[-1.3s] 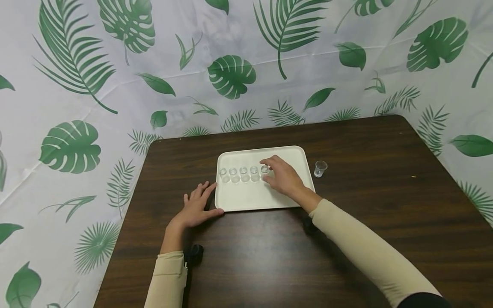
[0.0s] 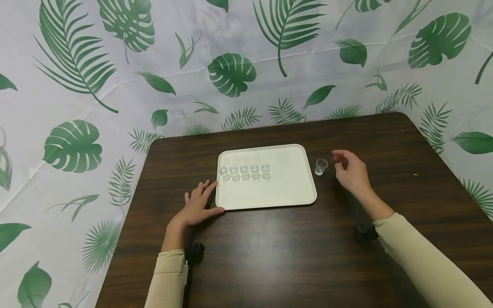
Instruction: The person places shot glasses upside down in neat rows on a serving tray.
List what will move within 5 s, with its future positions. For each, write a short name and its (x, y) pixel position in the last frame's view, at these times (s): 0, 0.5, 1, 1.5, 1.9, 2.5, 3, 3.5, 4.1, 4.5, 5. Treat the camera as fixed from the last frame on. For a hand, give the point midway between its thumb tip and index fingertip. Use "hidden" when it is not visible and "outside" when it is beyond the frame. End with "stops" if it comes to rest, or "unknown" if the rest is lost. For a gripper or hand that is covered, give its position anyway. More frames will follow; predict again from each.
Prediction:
clear shot glass: (321, 167) (321, 167) (321, 167) (325, 166) (327, 161) (316, 161) (296, 170) (285, 170) (277, 171) stops
right hand: (336, 159) (327, 169) (323, 171) (327, 170) (334, 164) (318, 159) (296, 166) (284, 167) (276, 166) (276, 166) (288, 165)

